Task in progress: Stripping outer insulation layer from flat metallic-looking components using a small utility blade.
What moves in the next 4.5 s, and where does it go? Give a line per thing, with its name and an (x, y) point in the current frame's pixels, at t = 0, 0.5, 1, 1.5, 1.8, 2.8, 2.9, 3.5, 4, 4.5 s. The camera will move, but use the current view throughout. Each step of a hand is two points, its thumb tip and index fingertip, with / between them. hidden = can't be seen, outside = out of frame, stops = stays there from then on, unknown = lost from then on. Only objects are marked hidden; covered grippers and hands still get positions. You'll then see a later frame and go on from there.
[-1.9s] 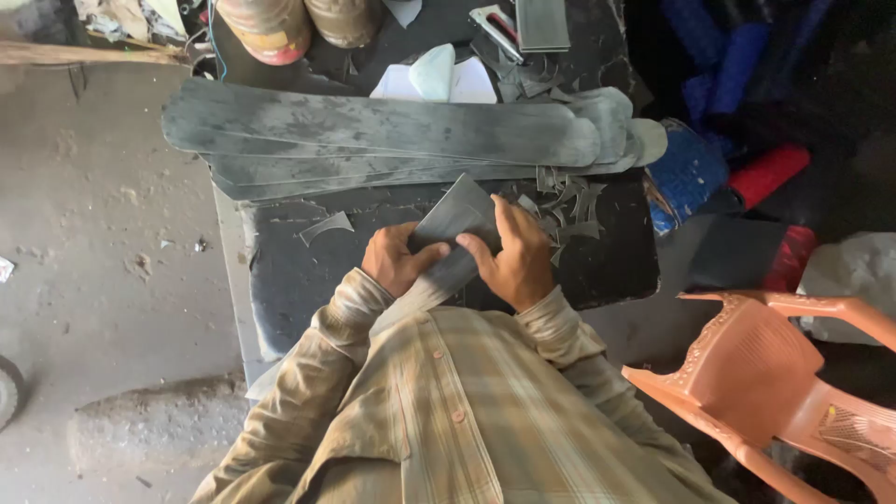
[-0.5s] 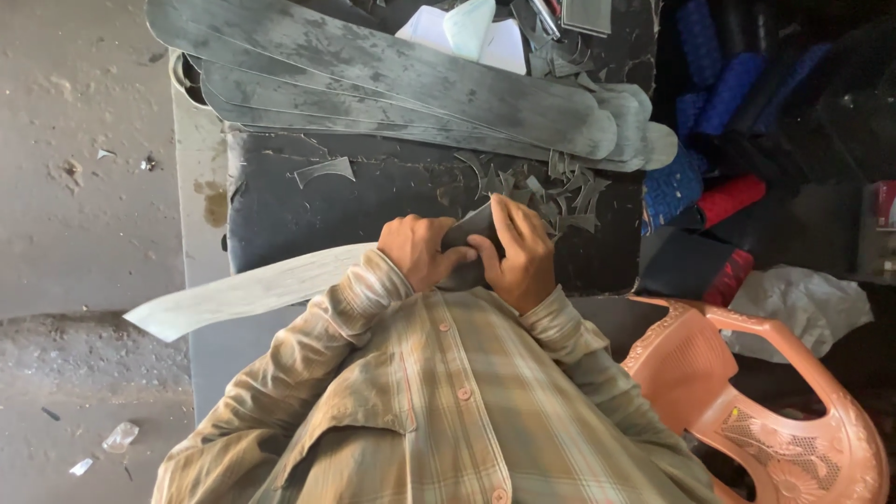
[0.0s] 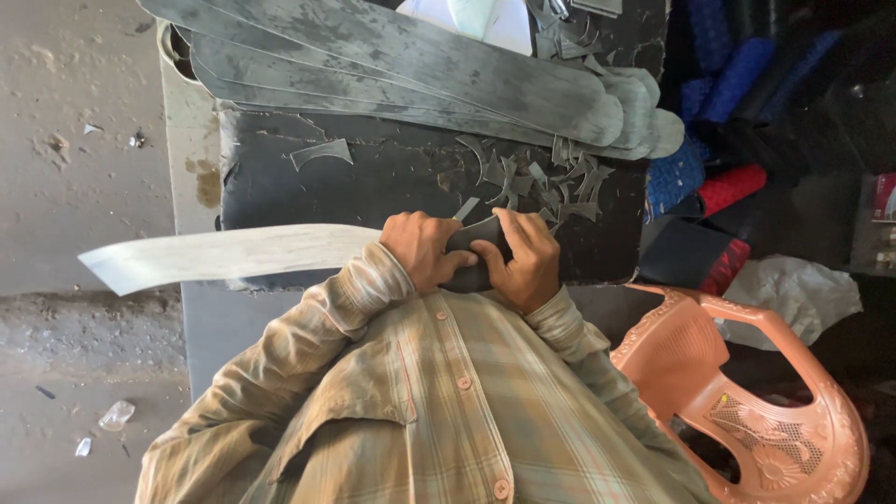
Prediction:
long flexible gray strip: (287, 249) (318, 231) (313, 231) (307, 225) (307, 230) (272, 229) (254, 230) (421, 188) (472, 187) (492, 183)
utility blade with yellow grip: (465, 210) (465, 210) (465, 210) (465, 210) (465, 210) (465, 210) (465, 210) (487, 208) (525, 181) (529, 166)
small curved gray offcut: hidden hidden hidden hidden hidden (563, 236) (548, 225) (574, 212) stops
left hand: (472, 259)/(452, 238) (481, 258)/(469, 225) (481, 256)/(465, 235) (480, 259)/(468, 234) (486, 260)/(463, 247) (442, 202)/(403, 207) (424, 178)/(379, 204) (435, 188)/(418, 198) (466, 205)/(455, 206) (484, 203)/(471, 210)
right hand: (475, 241)/(497, 209) (501, 236)/(518, 215) (501, 234)/(514, 222) (499, 241)/(506, 236) (514, 225)/(518, 227) (581, 212)/(571, 220) (561, 217)/(569, 220) (469, 223)/(474, 227) (501, 198)/(494, 226) (526, 183)/(513, 209)

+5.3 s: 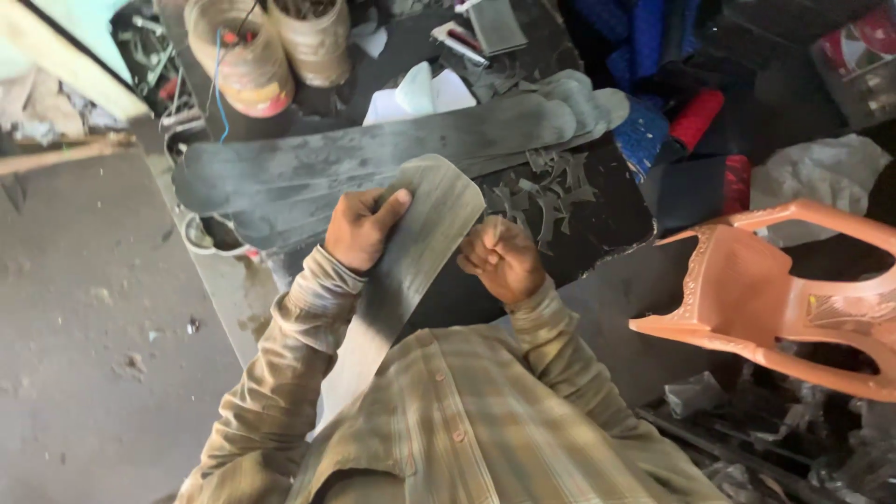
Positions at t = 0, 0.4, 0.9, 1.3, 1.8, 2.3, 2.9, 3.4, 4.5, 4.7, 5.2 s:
long flexible gray strip: (392, 287) (405, 281) (440, 303) (379, 282) (393, 212) (431, 230) (369, 266) (238, 360) (326, 326) stops
utility blade with yellow grip: hidden hidden hidden hidden (594, 347) (609, 355) (600, 319) (415, 265) (413, 262) stops
left hand: (405, 194)/(392, 225) (423, 197)/(405, 225) (457, 255)/(445, 249) (460, 237)/(433, 213) (364, 262)/(355, 273) (419, 228)/(393, 241) (322, 242)/(329, 260) (312, 313)/(278, 308) (409, 270)/(339, 291) (408, 268)/(344, 288) (410, 266)/(335, 286)
right hand: (502, 242)/(495, 246) (495, 223)/(496, 229) (581, 131)/(582, 149) (551, 194)/(550, 194) (614, 351)/(612, 353) (618, 367)/(615, 361) (611, 315)/(606, 321) (429, 265)/(427, 270) (437, 266)/(422, 256) stops

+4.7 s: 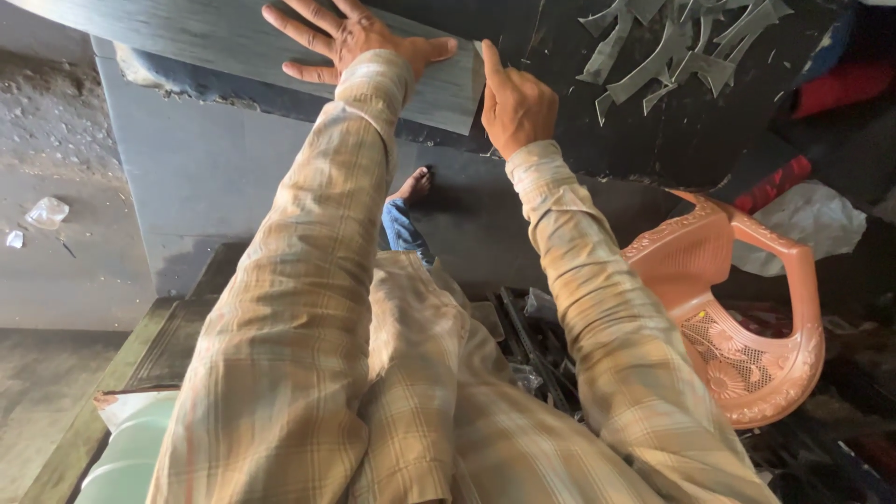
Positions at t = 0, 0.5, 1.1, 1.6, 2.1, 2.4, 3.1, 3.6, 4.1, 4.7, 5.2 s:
long flexible gray strip: (238, 31) (236, 29) (221, 18) (233, 6) outside outside outside outside (383, 88) (349, 335) (322, 437)
utility blade with yellow grip: (480, 49) (486, 55) (491, 50) (497, 75) hidden hidden hidden (594, 122) (460, 197) stops
left hand: (453, 48)/outside (455, 46)/outside (458, 43)/outside (457, 38)/outside (483, 29)/outside (470, 44)/outside (458, 30)/outside (434, 93)/outside (450, 78)/(439, 33) (494, 180)/(488, 148) (525, 167)/(559, 135)
right hand: (492, 75)/(485, 41) (494, 81)/(492, 41) (495, 79)/(496, 37) (487, 101)/(498, 62) (472, 128)/(496, 94) (443, 128)/(478, 100) (405, 136)/(441, 124) (536, 120)/(563, 115) (476, 134)/(507, 128) (569, 224)/(716, 222) (616, 207)/outside

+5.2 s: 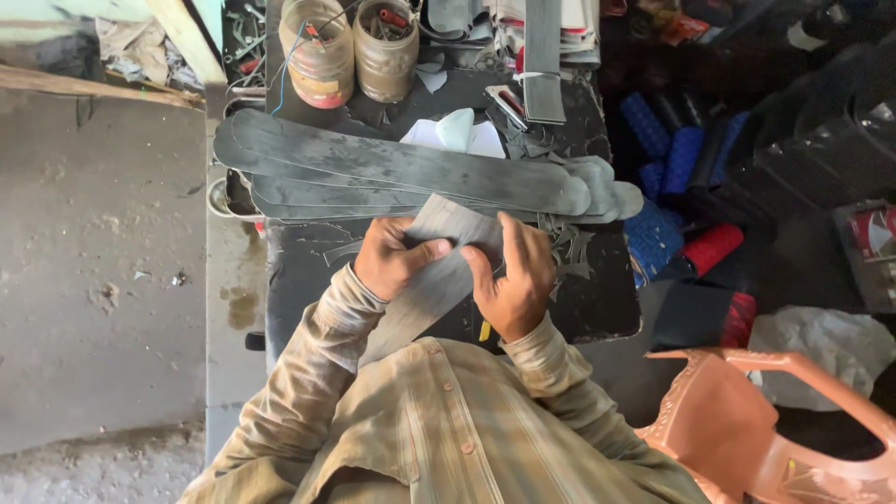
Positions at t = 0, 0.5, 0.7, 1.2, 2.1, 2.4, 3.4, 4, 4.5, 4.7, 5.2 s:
long flexible gray strip: (420, 294) (416, 300) (412, 300) (429, 304) (428, 312) (320, 333) (317, 333) (323, 334) (420, 312) (408, 328) (424, 362)
left hand: (445, 247)/(452, 241) (440, 248)/(445, 244) (437, 244)/(444, 238) (450, 255)/(437, 254) (447, 277)/(435, 269) (454, 281)/(439, 279) (447, 270)/(429, 275) (447, 264)/(425, 269) (444, 272)/(432, 270) (454, 285)/(447, 282) (472, 307)/(476, 310)
right hand: (466, 244)/(502, 212) (466, 240)/(485, 211) (458, 248)/(469, 241) (464, 246)/(481, 214) (451, 258)/(448, 215) (455, 264)/(449, 237) (470, 237)/(479, 257) (486, 239)/(488, 240) (479, 296)/(468, 296) (497, 346)/(481, 348) (516, 330)/(486, 314)

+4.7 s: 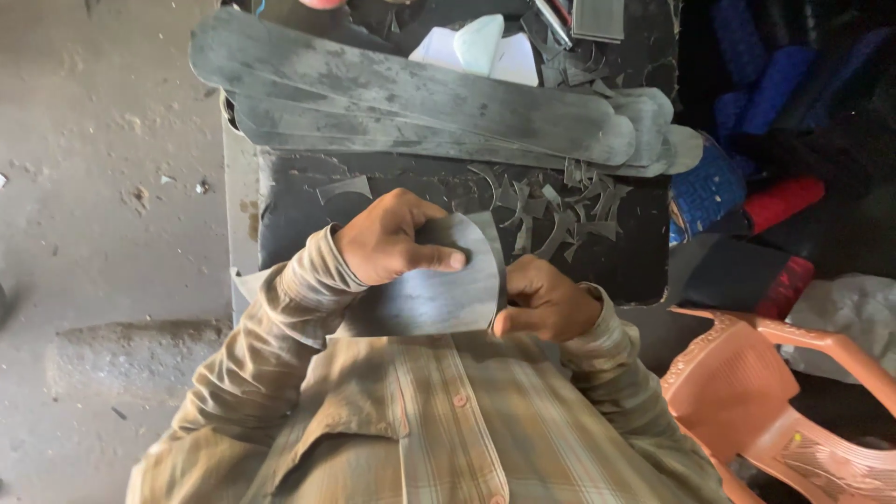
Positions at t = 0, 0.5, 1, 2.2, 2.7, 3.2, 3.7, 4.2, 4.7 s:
long flexible gray strip: (406, 301) (420, 340) (424, 357) (424, 226) (441, 194) (463, 205) (466, 210) (443, 248) (426, 250)
utility blade with yellow grip: hidden hidden hidden (491, 269) (511, 245) (447, 192) (437, 196) (625, 188) (573, 199)
left hand: (457, 261)/(453, 253) (478, 284)/(485, 283) (486, 315)/(491, 311) (436, 181)/(414, 183) (438, 194)/(426, 199) (449, 219)/(447, 212) (452, 224)/(452, 213) (444, 223)/(436, 221) (436, 214)/(424, 230)
right hand: (501, 330)/(486, 325) (521, 321)/(493, 293) (523, 280)/(534, 273) (476, 279)/(497, 284) (522, 226)/(515, 242) (489, 200)/(482, 223) (489, 200)/(482, 223) (638, 203)/(631, 214) (531, 214)/(535, 234)

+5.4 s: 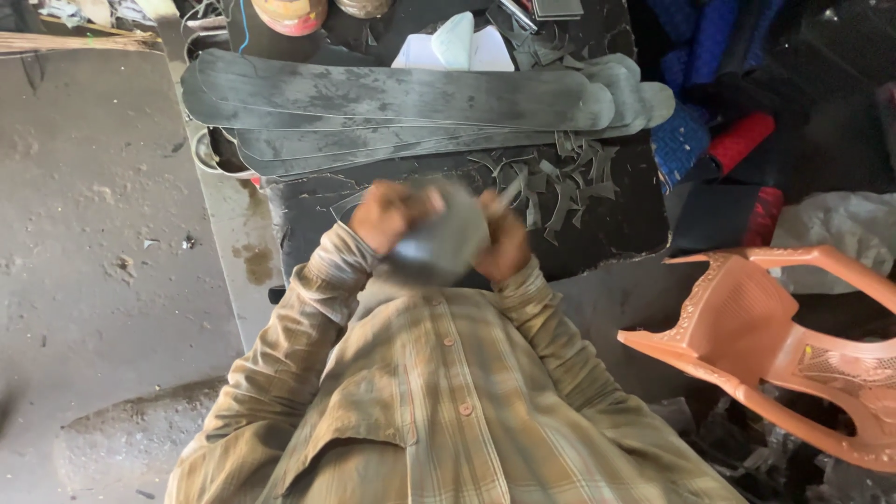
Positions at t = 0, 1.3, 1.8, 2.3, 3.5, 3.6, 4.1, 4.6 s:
long flexible gray strip: (434, 245) (432, 167) (418, 240) (534, 196) outside stops
utility blade with yellow grip: (510, 193) (425, 173) (612, 164) (806, 154) (640, 142) (642, 141) (640, 130) (623, 143)
tied bundle of gray strips: (557, 8) (557, 8) (557, 8) (557, 8) outside outside outside outside
left hand: (440, 206)/(429, 213) (446, 196)/(435, 208) (441, 204)/(422, 210) (373, 292)/(364, 277) outside outside outside outside
right hand: (499, 201)/(492, 210) (455, 173)/(450, 196) (602, 131)/(611, 135) (851, 129)/(811, 136) (647, 148)/(634, 153) (650, 146)/(636, 151) (649, 135)/(637, 140) (632, 149)/(619, 157)

